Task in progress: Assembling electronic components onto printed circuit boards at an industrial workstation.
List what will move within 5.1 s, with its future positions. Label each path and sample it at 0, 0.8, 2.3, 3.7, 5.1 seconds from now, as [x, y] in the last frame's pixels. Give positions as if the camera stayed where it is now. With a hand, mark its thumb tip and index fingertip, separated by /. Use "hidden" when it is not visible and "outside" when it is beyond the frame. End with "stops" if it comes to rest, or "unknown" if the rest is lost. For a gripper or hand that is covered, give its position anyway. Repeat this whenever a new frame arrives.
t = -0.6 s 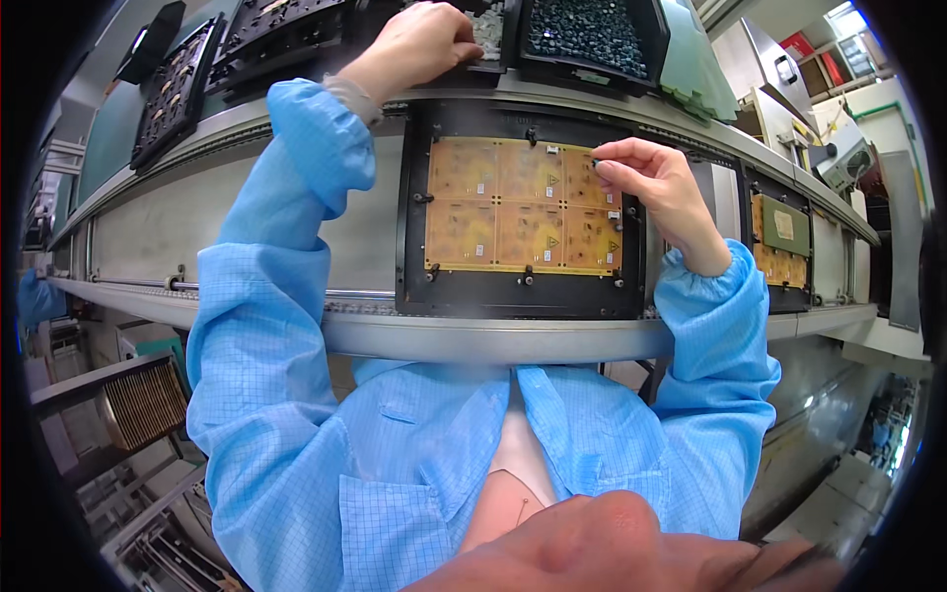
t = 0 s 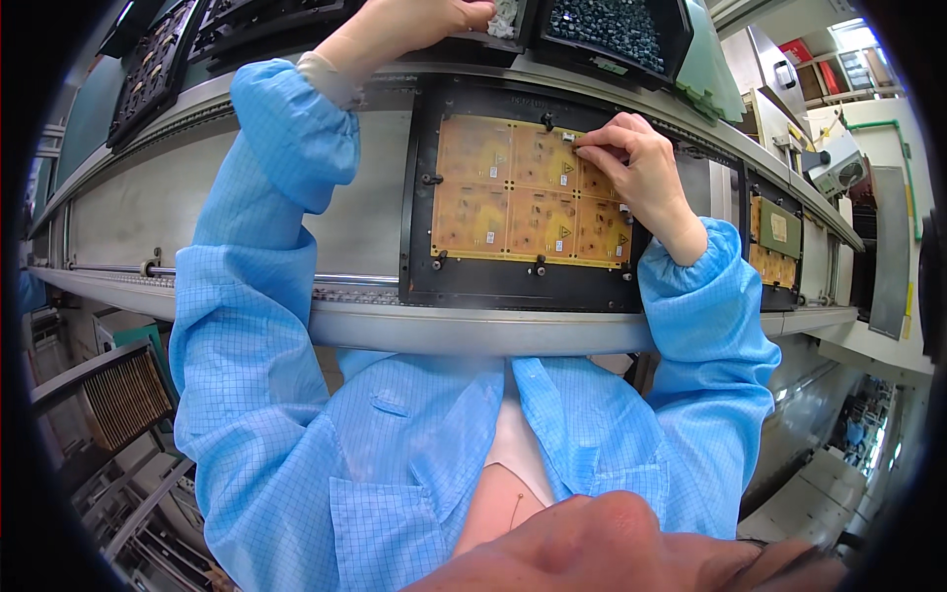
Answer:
small white connector: hidden [460, 33] [569, 181] hidden hidden
left hand: [490, 7]/[480, 5] [474, 29]/[468, 30] [532, 178]/[543, 167] [537, 177]/[536, 167] [570, 172]/[564, 173]
right hand: [587, 148]/[585, 139] [594, 149]/[598, 140] [594, 120]/[589, 105] [606, 147]/[602, 137] [619, 145]/[613, 134]

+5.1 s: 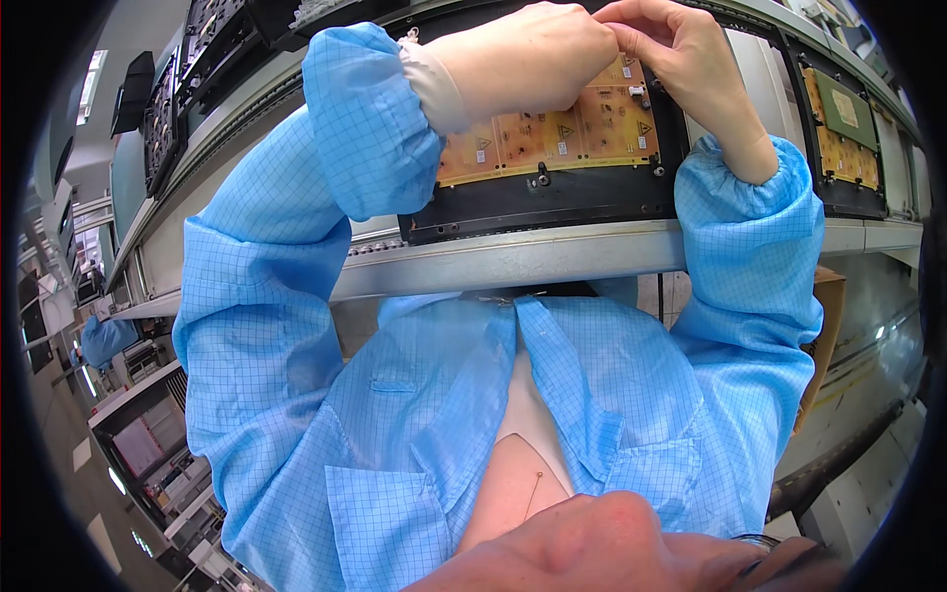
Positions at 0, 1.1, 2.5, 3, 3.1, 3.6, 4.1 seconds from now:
small black capacitor: hidden [606, 46] [647, 114] stops
left hand: [573, 80]/[568, 83] [539, 51]/[548, 42] outside outside outside outside outside
right hand: [615, 34]/[606, 26] [622, 51]/[602, 40] [663, 116]/[657, 106] [667, 120]/[662, 110] [666, 121]/[663, 111] [666, 121]/[661, 110] [665, 116]/[663, 103]

